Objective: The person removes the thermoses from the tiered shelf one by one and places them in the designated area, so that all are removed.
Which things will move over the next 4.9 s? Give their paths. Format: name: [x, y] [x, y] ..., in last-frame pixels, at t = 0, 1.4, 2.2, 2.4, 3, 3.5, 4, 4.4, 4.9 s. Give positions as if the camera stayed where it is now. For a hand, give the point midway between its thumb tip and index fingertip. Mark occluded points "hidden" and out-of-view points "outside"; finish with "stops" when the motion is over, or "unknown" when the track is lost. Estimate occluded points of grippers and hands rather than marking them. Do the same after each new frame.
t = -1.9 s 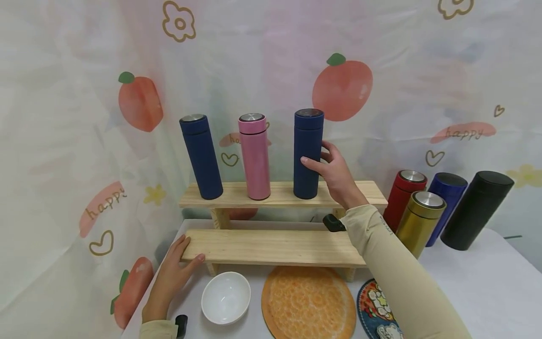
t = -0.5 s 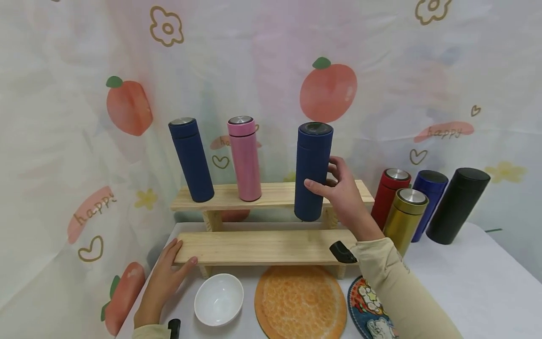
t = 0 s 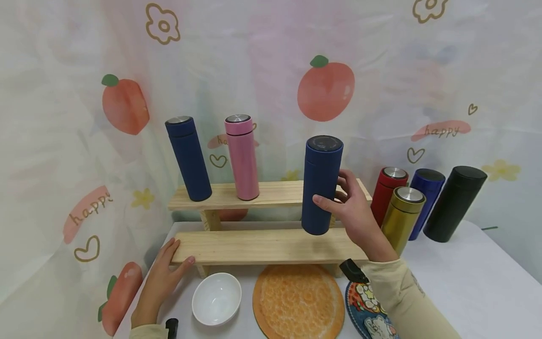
navy thermos with dark lid top: [320, 185] [383, 214] [440, 208] [453, 209] [469, 215] [453, 222] [442, 226] stops
right hand: [331, 181] [390, 207] [446, 205] [460, 206] [474, 211] [463, 218] [451, 223] stops

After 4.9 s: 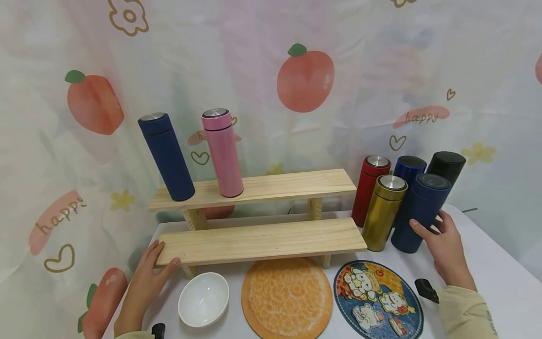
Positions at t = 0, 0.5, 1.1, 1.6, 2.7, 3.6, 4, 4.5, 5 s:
right hand: [435, 211] [453, 193] [450, 181] [387, 188] [311, 178] [273, 159] [259, 151] [244, 154] [234, 153]

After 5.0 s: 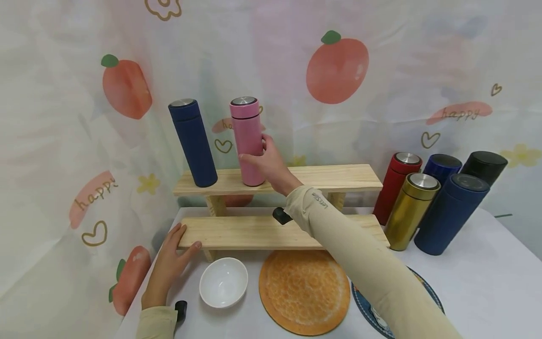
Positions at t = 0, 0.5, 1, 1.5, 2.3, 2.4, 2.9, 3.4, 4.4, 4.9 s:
pink thermos: [248, 141] [249, 142] [252, 145] [267, 145] [302, 165] [308, 169] [329, 178] [346, 185] [394, 200] [416, 199]
right hand: [259, 144] [259, 139] [261, 142] [276, 144] [310, 167] [315, 170] [337, 178] [356, 186] [399, 199] [422, 198]

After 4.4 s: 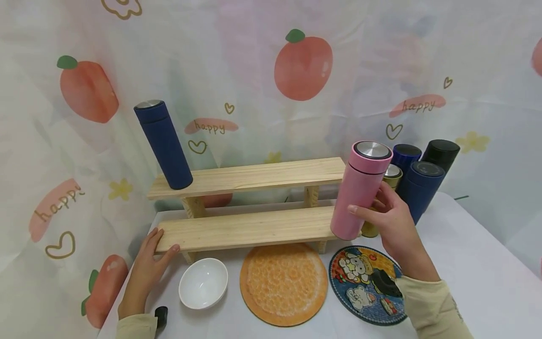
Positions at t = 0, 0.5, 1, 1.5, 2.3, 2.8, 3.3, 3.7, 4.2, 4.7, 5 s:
pink thermos: [359, 190] [379, 187] [412, 183] [453, 182] [460, 197] [453, 204] [450, 207] [450, 208] [449, 206] [447, 201] [446, 200]
right hand: [365, 189] [385, 187] [420, 182] [458, 181] [464, 194] [458, 202] [457, 203] [458, 208] [453, 215] [452, 211] [450, 209]

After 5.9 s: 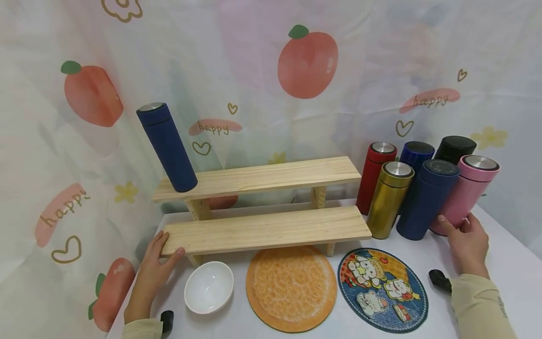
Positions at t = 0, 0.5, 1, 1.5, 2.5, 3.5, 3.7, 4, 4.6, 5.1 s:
pink thermos: [464, 196] [449, 195] stops
right hand: [461, 211] [498, 195] [523, 172] [497, 166] [403, 172] [309, 167] [299, 165] [286, 163] [247, 154] [224, 148]

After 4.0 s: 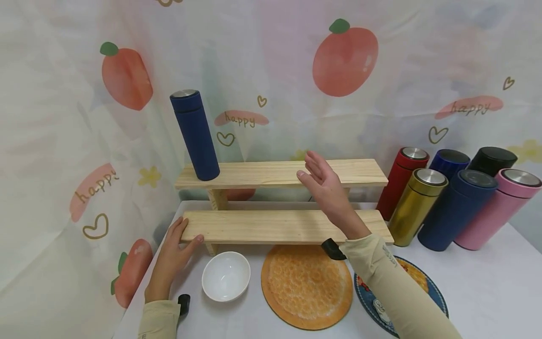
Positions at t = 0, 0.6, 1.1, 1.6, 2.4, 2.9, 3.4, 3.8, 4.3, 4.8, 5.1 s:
navy thermos with silver lid top: [196, 136] [196, 136] [196, 136] [196, 136] [195, 134] [200, 137] [208, 138] [217, 144] [236, 153] [258, 162] [278, 171]
right hand: [312, 161] [273, 149] [251, 141] [228, 134] [208, 133] [214, 135] [220, 137] [229, 144] [247, 154] [270, 164] [288, 173]

